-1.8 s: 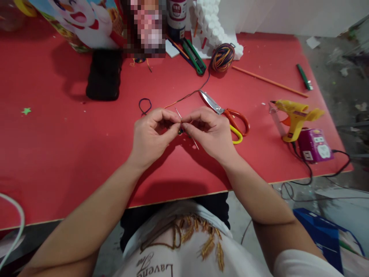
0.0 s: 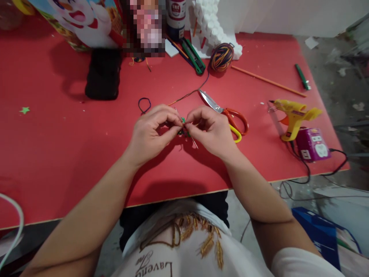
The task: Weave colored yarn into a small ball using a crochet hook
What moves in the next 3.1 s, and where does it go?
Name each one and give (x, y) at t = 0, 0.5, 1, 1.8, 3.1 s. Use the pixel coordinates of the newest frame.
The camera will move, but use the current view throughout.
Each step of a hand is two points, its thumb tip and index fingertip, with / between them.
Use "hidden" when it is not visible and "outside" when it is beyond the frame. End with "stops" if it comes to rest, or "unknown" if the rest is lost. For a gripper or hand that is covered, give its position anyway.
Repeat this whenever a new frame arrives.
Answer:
metal crochet hook with green grip: (187, 129) (187, 130) (185, 129) (181, 121) (184, 127)
left hand: (181, 127)/(182, 129) (177, 124)/(178, 126) (178, 124)/(177, 125) (180, 126)/(174, 120) (179, 127)/(179, 125)
right hand: (188, 124)/(189, 124) (195, 108)/(199, 112) (185, 123)/(186, 127) (185, 126)/(186, 131) (182, 126)/(186, 129)

